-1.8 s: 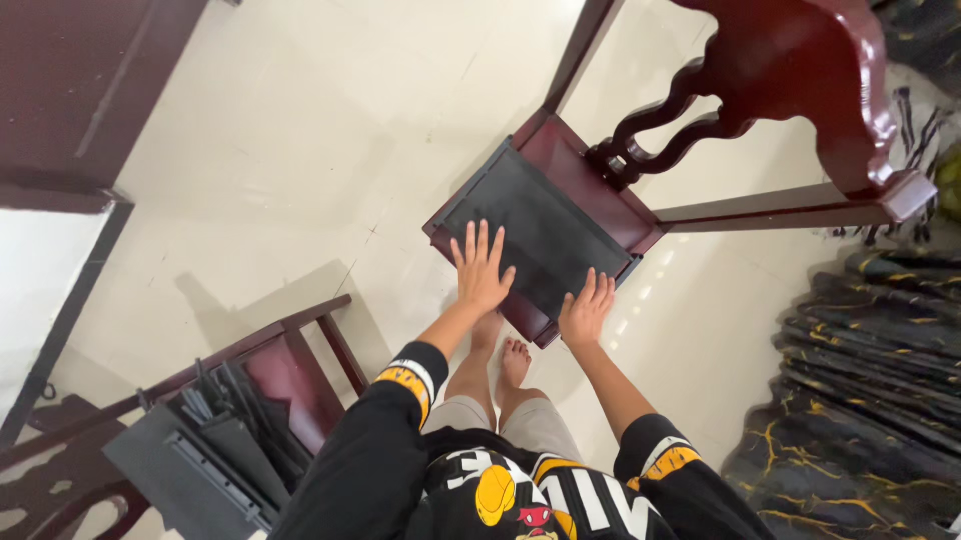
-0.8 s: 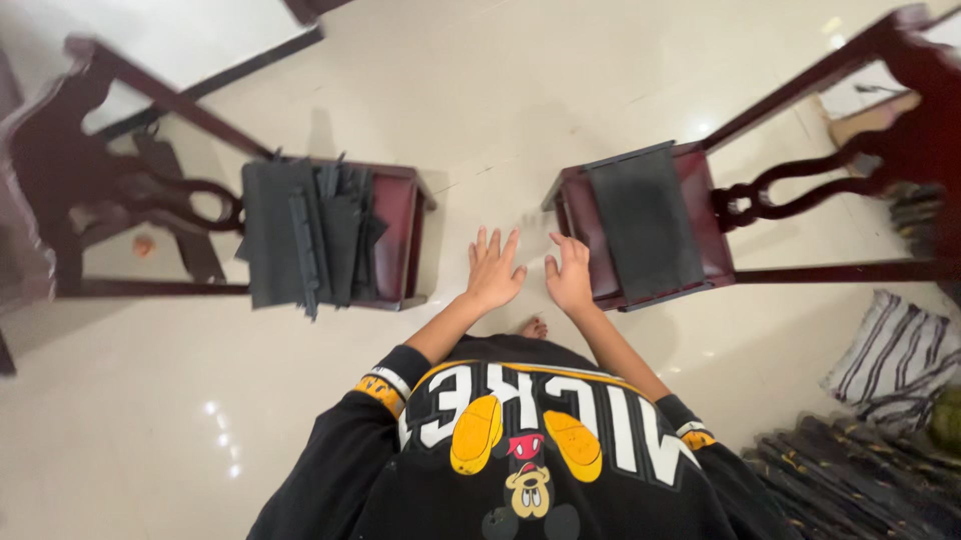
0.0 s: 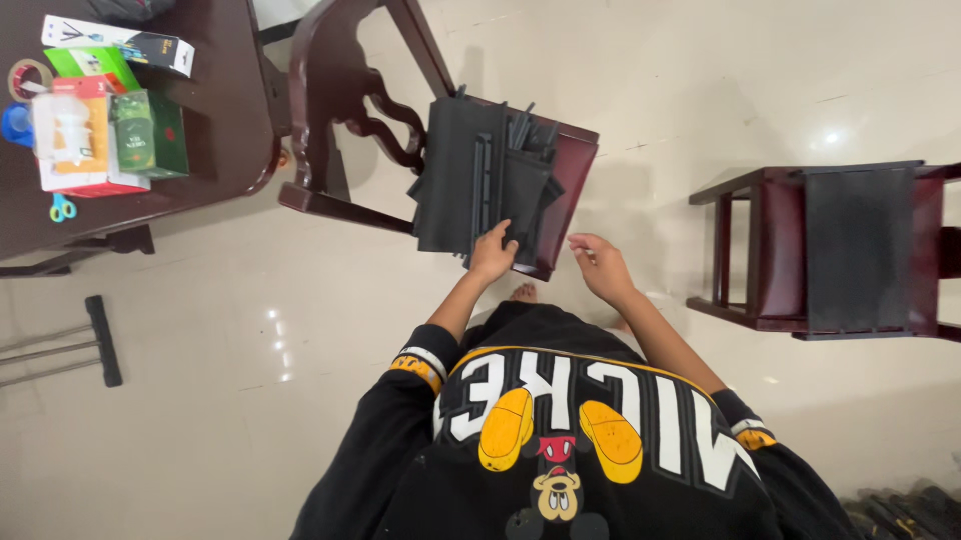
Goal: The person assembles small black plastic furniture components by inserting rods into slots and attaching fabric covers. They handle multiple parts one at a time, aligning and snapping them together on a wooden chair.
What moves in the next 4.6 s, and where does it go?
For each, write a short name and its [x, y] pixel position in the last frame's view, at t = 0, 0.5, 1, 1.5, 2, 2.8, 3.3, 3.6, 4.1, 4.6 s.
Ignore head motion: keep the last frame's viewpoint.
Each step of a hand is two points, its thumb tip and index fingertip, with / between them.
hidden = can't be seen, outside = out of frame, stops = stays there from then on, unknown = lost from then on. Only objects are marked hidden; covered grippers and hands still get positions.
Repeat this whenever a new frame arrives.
black rod: hidden hidden hidden [475, 181] [468, 168] [460, 126] [481, 125] [544, 103] [718, 105] [916, 118]
black rod: hidden hidden hidden [467, 182] [462, 169] [448, 131] [471, 130] [534, 114] [704, 109] [777, 80]
left hand: [514, 242]/[506, 220] [480, 221]/[469, 207] [492, 215]/[471, 209] [480, 215]/[460, 209] [464, 204]/[453, 190] [465, 141]/[474, 123] [449, 94]/[456, 79] [532, 82]/[541, 66] [725, 83]/[732, 73] [806, 42]/[804, 58]
right hand: [576, 247]/[570, 237] [567, 265]/[559, 257] [569, 264]/[562, 257] [561, 258]/[551, 250] [559, 256]/[548, 250] [488, 209]/[479, 218] [573, 179]/[538, 177] [628, 161]/[580, 167] [699, 180]/[690, 176] [871, 193]/[840, 192]

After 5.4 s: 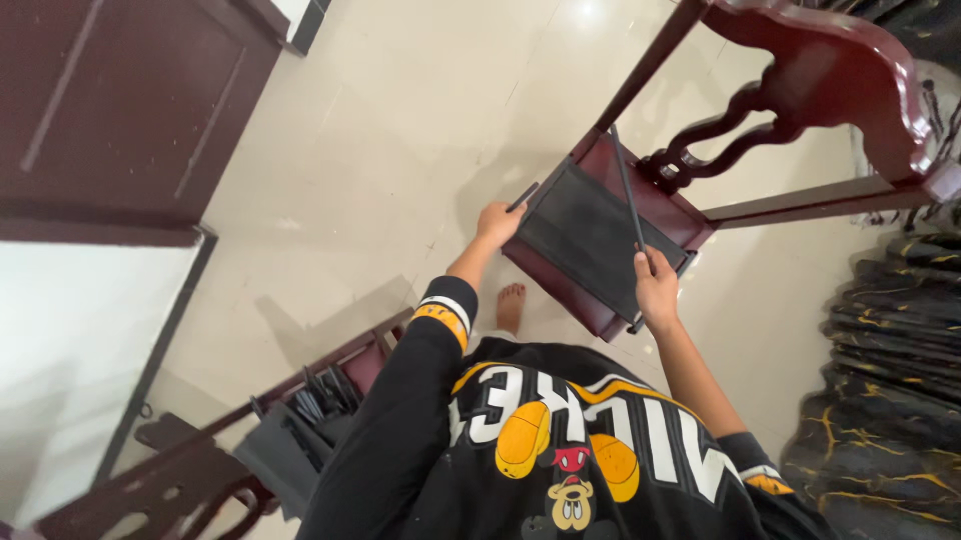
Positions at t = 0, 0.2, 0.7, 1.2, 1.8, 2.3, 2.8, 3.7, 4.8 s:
black fabric shelf panel with plastic ends: [599, 243] [599, 243] [599, 243] [586, 228] [613, 217] [580, 230] stops
black rod: [631, 204] [620, 197] [607, 213] [617, 209] [697, 185] [680, 215] [661, 209] [658, 210] [680, 213]
black rod: [510, 208] [517, 201] [527, 179] [538, 179] [549, 215] [542, 204] [573, 168] stops
left hand: [525, 201]/[517, 217] [524, 204]/[519, 219] [527, 179]/[522, 171] [548, 184]/[537, 181] [604, 204]/[589, 197] [589, 195]/[599, 160] [599, 156]/[601, 130] [593, 153]/[606, 134] [602, 153]/[606, 134]
right hand: [639, 255]/[639, 246] [628, 254]/[629, 246] [604, 268]/[602, 262] [619, 261]/[617, 256] [716, 247]/[716, 235] [708, 266]/[708, 250] [694, 263]/[695, 245] [695, 255]/[693, 238] [695, 238]/[700, 226]

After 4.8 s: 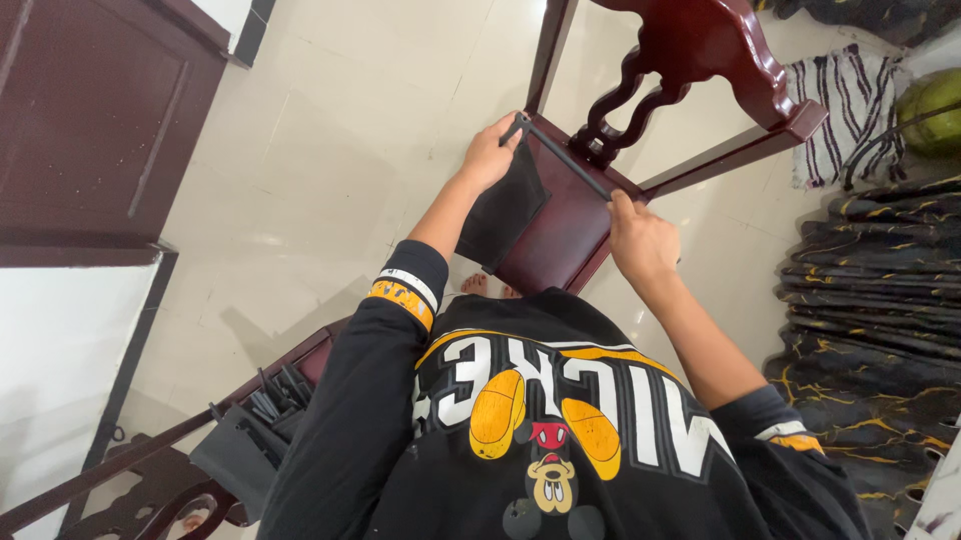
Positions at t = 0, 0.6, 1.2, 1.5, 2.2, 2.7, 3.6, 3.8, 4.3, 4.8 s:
black fabric shelf panel with plastic ends: [502, 206] [507, 202] [506, 199] [503, 195] [496, 193] [501, 196] [501, 200] [505, 193] [511, 190] [517, 190]
black rod: [596, 186] [607, 206] [612, 205] [600, 190] [592, 191] [586, 192] [601, 192] [603, 182] [617, 189] [616, 195]
left hand: [520, 132]/[524, 113] [527, 135]/[533, 117] [532, 133]/[534, 112] [529, 136]/[532, 113] [519, 136]/[523, 105] [519, 136]/[527, 106] [526, 146]/[531, 110] [534, 141]/[536, 106] [536, 145]/[545, 108] [539, 145]/[548, 110]
right hand: [612, 210]/[617, 198] [605, 210]/[614, 203] [603, 207]/[614, 204] [608, 200]/[609, 198] [611, 216]/[622, 215] [609, 216]/[612, 217] [626, 206]/[627, 203] [624, 211]/[630, 201] [632, 205]/[637, 198] [631, 200]/[631, 205]

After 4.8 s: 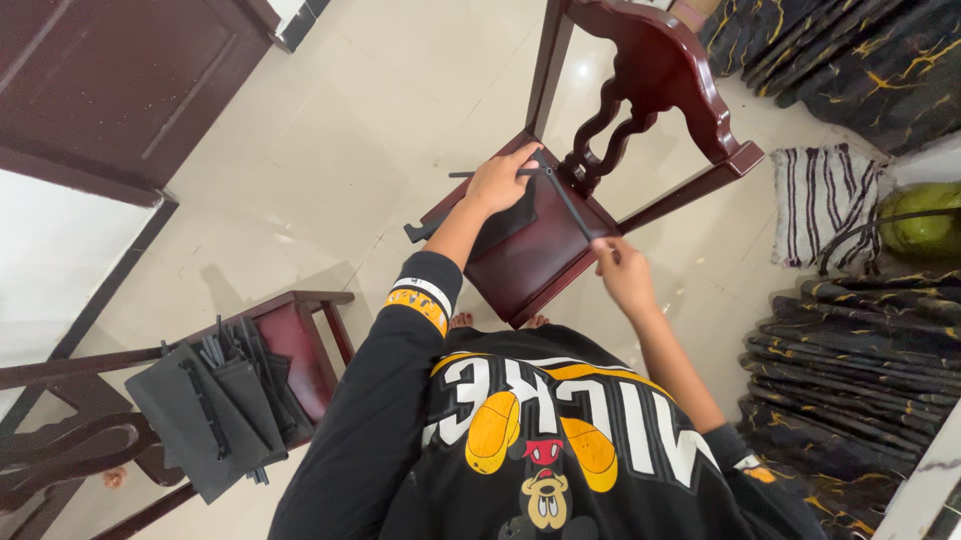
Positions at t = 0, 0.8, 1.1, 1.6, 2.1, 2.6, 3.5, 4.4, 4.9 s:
black fabric shelf panel with plastic ends: [495, 213] [494, 217] [493, 215] [484, 209] [475, 201] [481, 200] [496, 187] [490, 184] [484, 175]
black rod: [587, 235] [595, 238] [595, 243] [593, 187] [594, 171] [605, 181] [623, 150] [611, 140] [601, 116]
black rod: [497, 172] [491, 172] [487, 173] [404, 210] [416, 235] [449, 254] [568, 256] [531, 259] [545, 244]
left hand: [523, 174]/[538, 143] [525, 172]/[532, 143] [527, 169]/[532, 140] [437, 200]/[436, 193] [431, 223]/[432, 199] [451, 245]/[444, 203] [447, 206]/[449, 201] [446, 204]/[448, 200] [451, 199]/[451, 195]
right hand: [600, 244]/[599, 248] [592, 240]/[599, 238] [600, 234]/[592, 248] [610, 194]/[601, 210] [503, 208]/[500, 192] [473, 198]/[466, 199] [552, 220]/[540, 218] [497, 245]/[491, 230] [502, 234]/[493, 213]

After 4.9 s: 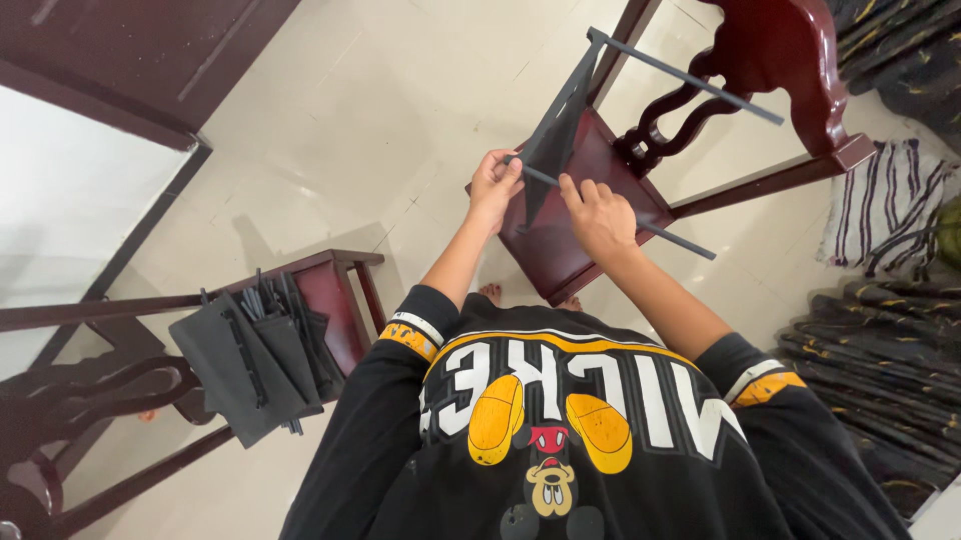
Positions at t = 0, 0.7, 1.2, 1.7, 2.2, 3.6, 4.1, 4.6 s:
black fabric shelf panel with plastic ends: [554, 137] [548, 140] [555, 139] [549, 140] [541, 144] [544, 146] [539, 147] [535, 151]
black rod: [692, 79] [674, 69] [680, 74] [671, 75] [660, 79] [653, 68] [641, 60] [632, 59]
black rod: [616, 212] [611, 216] [621, 225] [617, 221] [603, 229] [610, 228] [613, 216] [598, 225]
left hand: [518, 159]/[517, 156] [513, 150]/[519, 153] [530, 147]/[542, 169] [522, 151]/[531, 172] [510, 158]/[518, 179] [508, 165]/[520, 184] [503, 168]/[516, 187] [496, 171]/[509, 190]
right hand: [571, 198]/[564, 175] [562, 204]/[572, 198] [572, 204]/[571, 213] [584, 218]/[602, 212] [619, 238]/[626, 238] [618, 229]/[626, 236] [613, 219]/[620, 211] [597, 227]/[605, 227]

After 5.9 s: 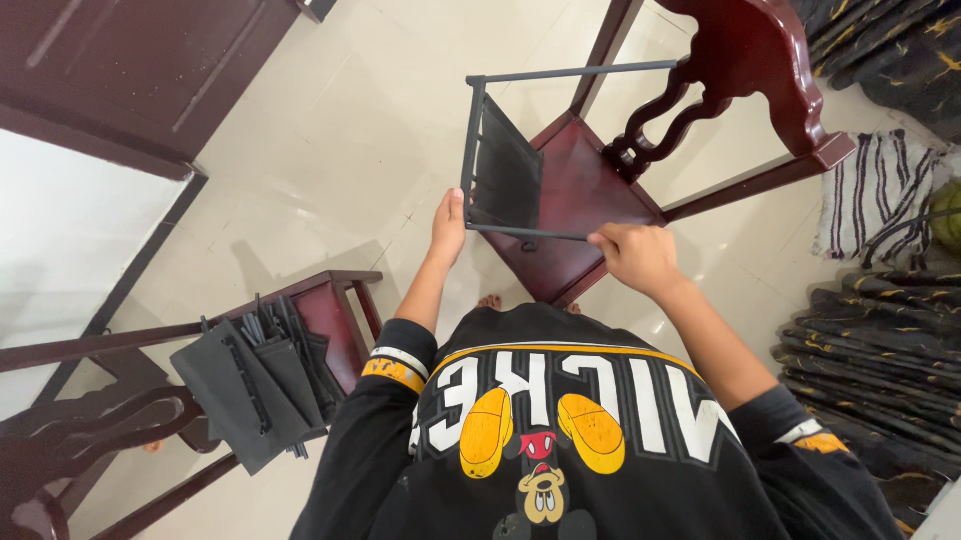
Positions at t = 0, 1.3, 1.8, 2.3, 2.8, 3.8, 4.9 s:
black fabric shelf panel with plastic ends: [505, 170] [592, 205] [584, 206] [583, 215] [587, 208] [667, 292] [667, 292]
black rod: [578, 71] [602, 56] [595, 77] [586, 94] [584, 83] [677, 191] hidden
black rod: [571, 237] [503, 191] [492, 160] [494, 170] [498, 163] [577, 241] hidden
left hand: [456, 192]/[469, 204] [494, 181]/[501, 178] [483, 150]/[509, 164] [482, 162]/[488, 170] [482, 205]/[487, 199] [481, 394]/[487, 381] [420, 487]/[392, 483]
right hand: [591, 237]/[600, 239] [658, 244]/[655, 237] [633, 257]/[635, 245] [625, 260]/[662, 267] [603, 255]/[627, 239] [553, 397]/[539, 386] [446, 474]/[440, 474]

